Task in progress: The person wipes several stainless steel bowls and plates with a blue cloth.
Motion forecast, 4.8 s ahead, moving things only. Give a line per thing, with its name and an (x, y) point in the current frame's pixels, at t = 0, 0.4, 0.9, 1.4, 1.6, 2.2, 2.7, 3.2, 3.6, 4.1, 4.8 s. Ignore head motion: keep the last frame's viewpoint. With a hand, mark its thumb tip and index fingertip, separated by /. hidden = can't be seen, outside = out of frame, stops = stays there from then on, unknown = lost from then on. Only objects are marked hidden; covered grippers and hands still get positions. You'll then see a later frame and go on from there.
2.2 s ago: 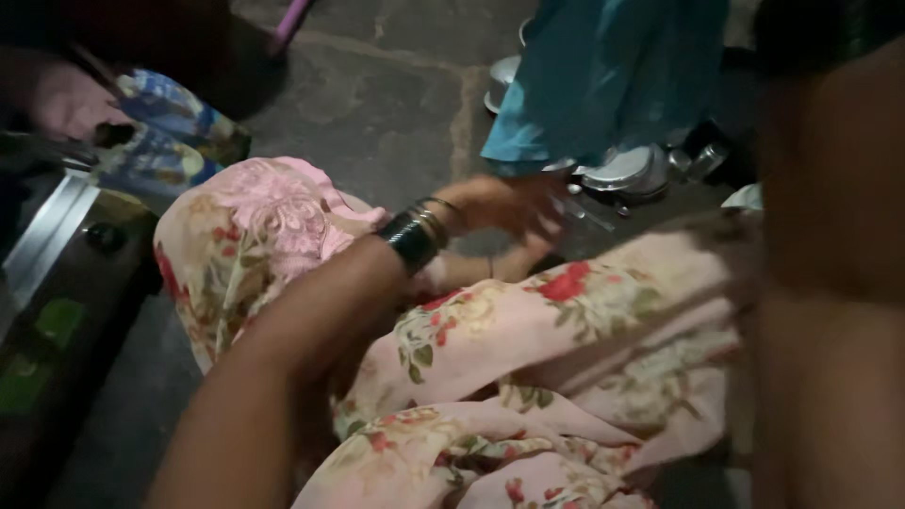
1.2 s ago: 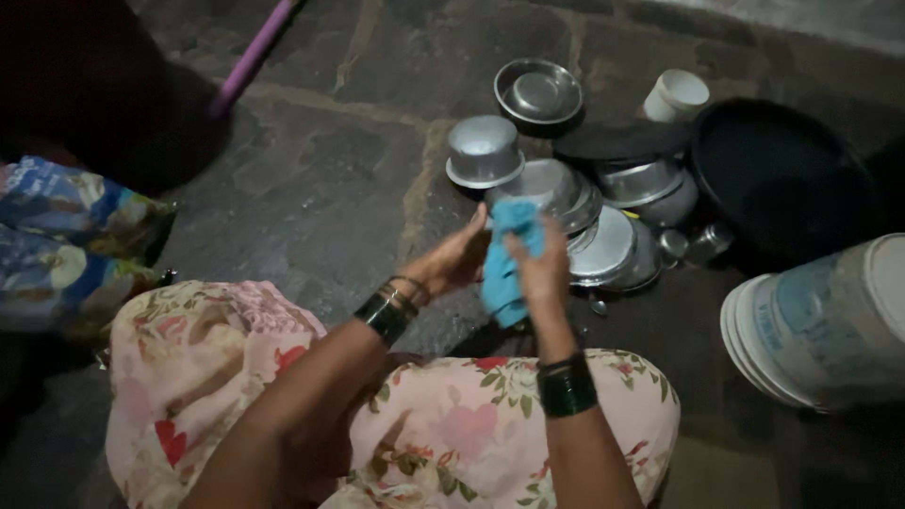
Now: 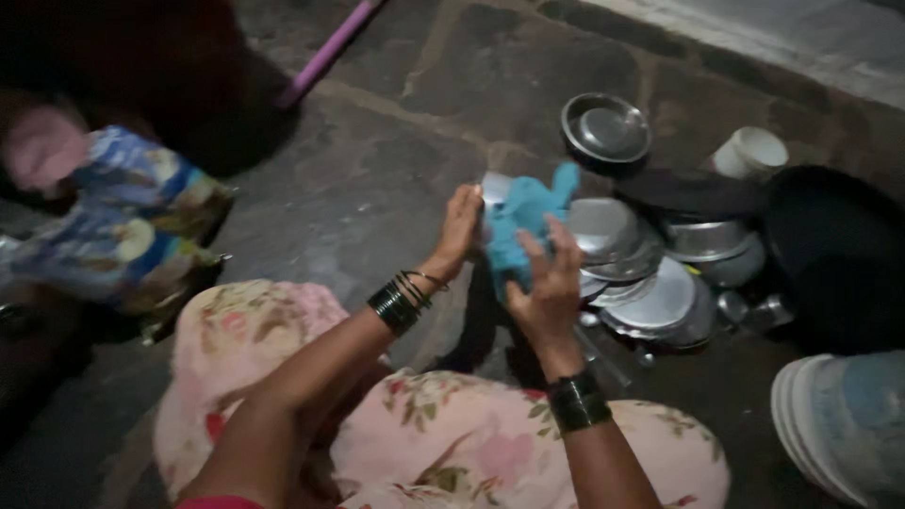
blue cloth: (526, 223) (467, 233) (527, 291) (516, 268) (540, 284) (530, 253) (505, 329) (503, 285) (460, 289) stops
small deep metal pot: (496, 205) (439, 250) (476, 242) (452, 232) (495, 246) (446, 251) (446, 307) (494, 236) (480, 222) stops
left hand: (475, 188)/(483, 202) (421, 218)/(440, 235) (448, 234)/(445, 242) (478, 267)/(470, 259) (478, 264)/(477, 266) (454, 272)/(465, 265) (468, 248)/(468, 244) (460, 249)/(460, 222) (431, 235)/(459, 228) (422, 238)/(454, 241) (426, 237)/(447, 229)
right hand: (510, 274)/(524, 233) (456, 277)/(465, 233) (509, 254)/(499, 239) (527, 255)/(537, 243) (542, 249)/(530, 234) (535, 255)/(548, 229) (481, 307)/(469, 289) (518, 251)/(520, 235) (444, 267)/(473, 241) (431, 282)/(459, 260) (452, 267)/(466, 246)

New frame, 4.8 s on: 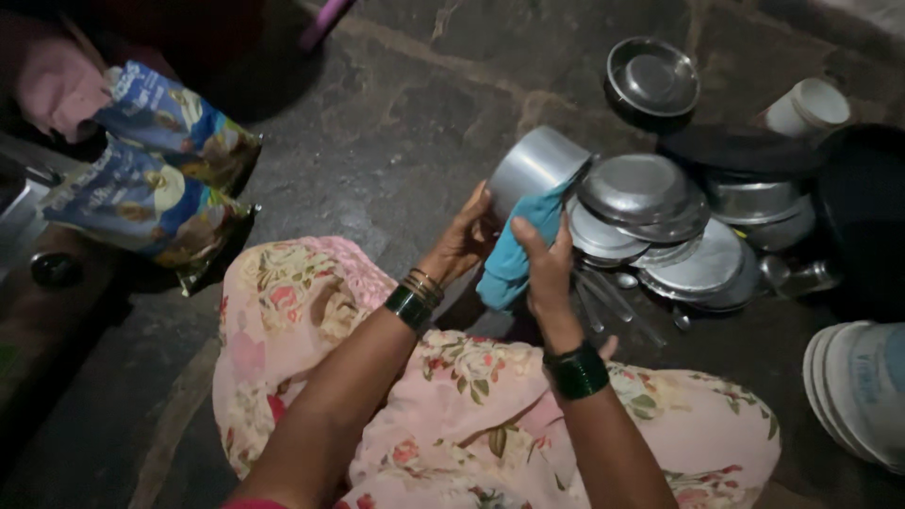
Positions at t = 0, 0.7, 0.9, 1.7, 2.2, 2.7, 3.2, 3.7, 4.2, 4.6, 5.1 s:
blue cloth: (518, 247) (501, 248) (504, 251) (515, 243) (512, 254) (505, 253) (505, 257) (482, 257) (487, 254) (483, 264) (499, 278)
small deep metal pot: (540, 177) (534, 182) (533, 180) (533, 180) (533, 183) (526, 180) (526, 184) (500, 186) (499, 185) (503, 198) (513, 213)
left hand: (484, 191)/(502, 184) (469, 195)/(503, 198) (468, 193)/(501, 198) (470, 200)/(487, 206) (466, 198)/(489, 201) (460, 199)/(488, 199) (462, 200)/(488, 201) (440, 197)/(470, 191) (434, 210)/(464, 192) (440, 211)/(472, 201) (450, 218)/(479, 214)
right hand: (517, 223)/(527, 202) (486, 243)/(509, 215) (481, 247)/(508, 223) (506, 232)/(520, 208) (508, 241)/(515, 216) (495, 244)/(505, 219) (503, 242)/(509, 217) (488, 231)/(485, 212) (488, 220)/(493, 198) (478, 228)/(484, 216) (509, 243)/(516, 238)

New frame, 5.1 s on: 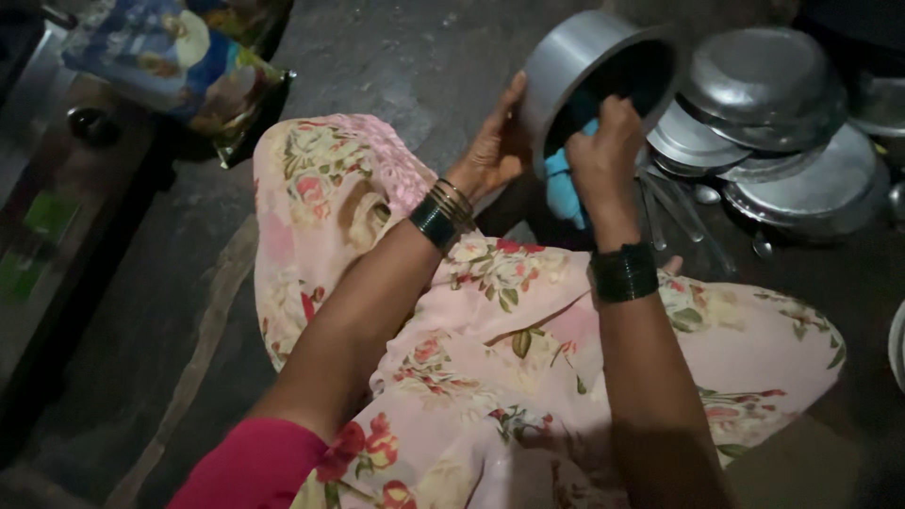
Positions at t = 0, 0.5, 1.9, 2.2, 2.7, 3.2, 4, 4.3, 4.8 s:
blue cloth: (566, 177) (583, 189) (619, 119) (669, 137) (661, 52) (611, 73) (641, 168) (671, 150) (695, 127)
small deep metal pot: (600, 91) (624, 109) (593, 73) (592, 86) (558, 66) (554, 121) (618, 54) (605, 63) (552, 29)
left hand: (515, 92)/(553, 91) (541, 97)/(572, 120) (496, 68)/(572, 92) (529, 88)/(556, 94) (497, 70)/(516, 66) (521, 79)/(526, 54) (598, 149)/(616, 136) (585, 144)/(600, 137) (549, 85)/(549, 82)
right hand: (586, 132)/(597, 126) (622, 137)/(622, 123) (596, 113)/(643, 80) (692, 100)/(677, 80) (606, 139)/(661, 100) (592, 134)/(608, 70) (610, 130)/(625, 109) (674, 122)/(659, 133) (748, 120)/(732, 100)

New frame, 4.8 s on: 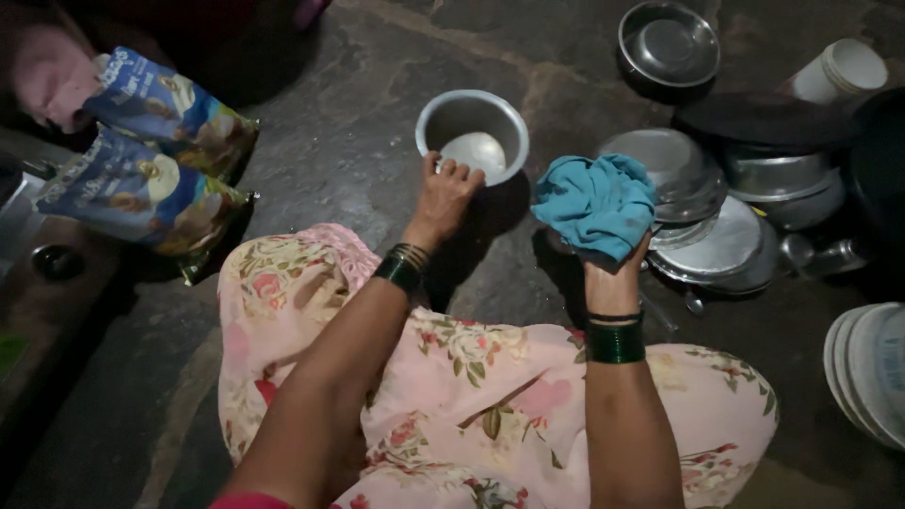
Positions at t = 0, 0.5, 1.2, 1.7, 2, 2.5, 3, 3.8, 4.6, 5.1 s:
blue cloth: (595, 206) (636, 197) (816, 235) (809, 226) (812, 210) (801, 200) (554, 189) (539, 203) (547, 215) (515, 202)
small deep metal pot: (472, 140) (428, 120) (423, 126) stops
shallow steel plate: (659, 158) (659, 158) (659, 158) (667, 158) (657, 157) (598, 119) (502, 192) (485, 206) (493, 203) (515, 217)
left hand: (476, 182)/(475, 180) (430, 159)/(434, 158) (530, 213)/(540, 177) (631, 191)/(641, 166) (624, 182)/(632, 159) (561, 136)/(546, 113) (472, 174)/(477, 187) (468, 174)/(480, 192) (459, 178)/(477, 192) (474, 183)/(492, 188)
right hand: (633, 198)/(618, 185) (661, 237)/(666, 211) (868, 236)/(883, 217) (842, 235)/(856, 222) (839, 203)/(855, 189) (829, 182)/(846, 172) (562, 194)/(598, 156) (523, 218)/(534, 171) (536, 207)/(551, 189) (510, 206)/(501, 164)

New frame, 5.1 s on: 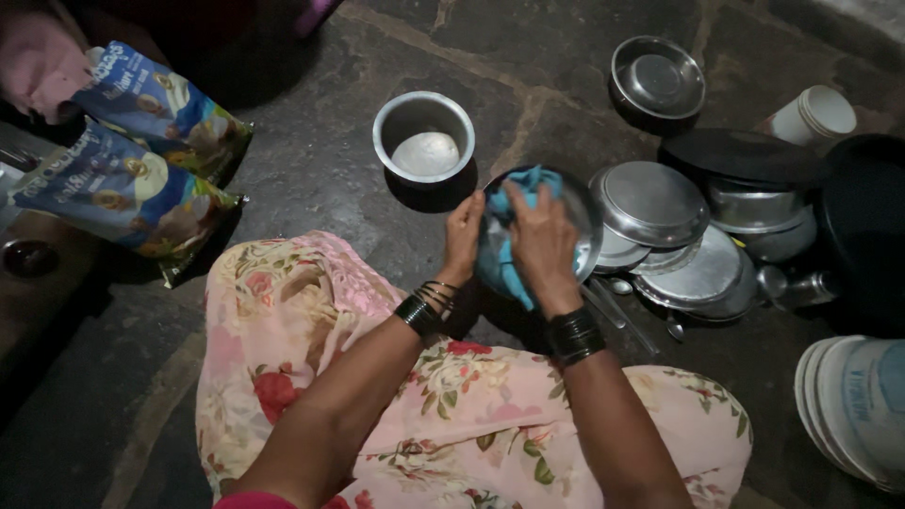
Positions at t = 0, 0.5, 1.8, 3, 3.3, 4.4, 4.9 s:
blue cloth: (520, 219) (509, 253) (553, 243) (514, 238) (540, 234) (588, 235) (496, 231)
shallow steel plate: (539, 235) (529, 218) (525, 220) (543, 176) (574, 165) (518, 179) (542, 222)
left hand: (477, 198)/(493, 204) (462, 191)/(478, 207) (463, 190)/(475, 207) (446, 166)/(479, 177) (426, 159)/(447, 169) (456, 159)/(471, 151) (477, 197)/(495, 189)
right hand: (515, 223)/(508, 182) (501, 254)/(501, 227) (552, 226)/(558, 214) (511, 245)/(520, 212) (536, 234)/(552, 208) (599, 197)/(601, 193) (493, 246)/(510, 208)

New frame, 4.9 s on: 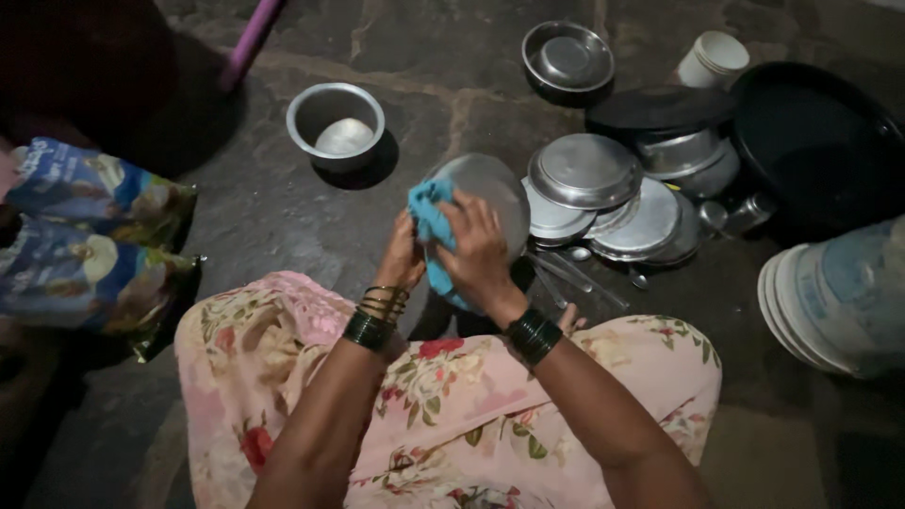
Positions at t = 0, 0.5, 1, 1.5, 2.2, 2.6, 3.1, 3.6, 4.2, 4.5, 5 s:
blue cloth: (436, 229) (511, 211) (536, 198) (547, 200) (549, 195) (501, 210) (526, 198) (552, 221) (459, 245) (468, 209) (481, 203)
shallow steel plate: (481, 212) (474, 233) (485, 225) (481, 225) (492, 228) (458, 198) (469, 211) (465, 198) (446, 194) (465, 200) (478, 223)
left hand: (417, 202)/(434, 192) (468, 240)/(471, 222) (475, 249)/(479, 231) (467, 241)/(472, 207) (477, 248)/(481, 225) (438, 212)/(436, 185) (434, 213)/(441, 189) (405, 190)/(414, 178) (394, 195)/(416, 195) (402, 188)/(426, 187) (413, 199)/(440, 199)
right hand: (437, 245)/(442, 205) (501, 177)/(513, 171) (534, 157)/(534, 148) (543, 158)/(538, 159) (558, 152)/(551, 154) (496, 191)/(536, 172) (527, 170)/(547, 159) (538, 183)/(535, 189) (455, 241)/(469, 197) (460, 225)/(467, 187) (472, 212)/(464, 173)

